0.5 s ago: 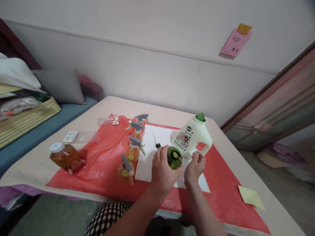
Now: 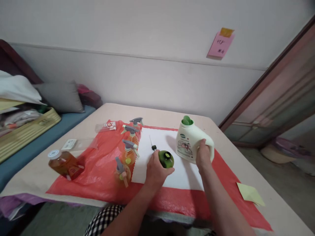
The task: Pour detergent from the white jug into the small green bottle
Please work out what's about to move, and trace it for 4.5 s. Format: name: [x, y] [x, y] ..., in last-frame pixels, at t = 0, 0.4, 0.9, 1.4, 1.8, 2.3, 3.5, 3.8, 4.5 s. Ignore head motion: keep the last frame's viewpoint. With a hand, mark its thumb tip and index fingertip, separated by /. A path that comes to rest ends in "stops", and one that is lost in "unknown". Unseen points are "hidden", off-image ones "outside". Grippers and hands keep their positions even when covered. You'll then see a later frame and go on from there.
white detergent jug with green spout: [193, 142] [212, 155] [216, 159] [213, 161] [212, 161] [214, 162] [220, 164] stops
small round green bottle: [166, 160] [160, 160] [157, 162] stops
left hand: [171, 168]/[161, 150] [162, 166]/[155, 152] [195, 166]/[181, 157] [179, 150]/[178, 151] [175, 152]/[177, 152] [174, 151]/[177, 151] stops
right hand: [203, 137]/[196, 137] [211, 150]/[209, 147] [199, 156]/[208, 143] [194, 160]/[203, 144] [192, 160]/[204, 158] [190, 159]/[205, 162] [189, 160]/[208, 165] [189, 160]/[206, 162] [188, 160]/[208, 166]

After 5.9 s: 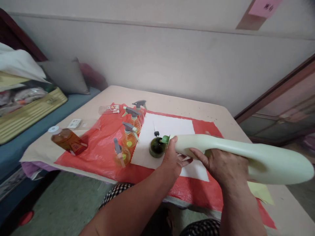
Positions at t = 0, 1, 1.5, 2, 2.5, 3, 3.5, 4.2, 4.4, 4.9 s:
white detergent jug with green spout: [234, 157] [235, 158] [236, 158] [236, 158] [237, 158] [237, 158] [238, 158] [240, 159] stops

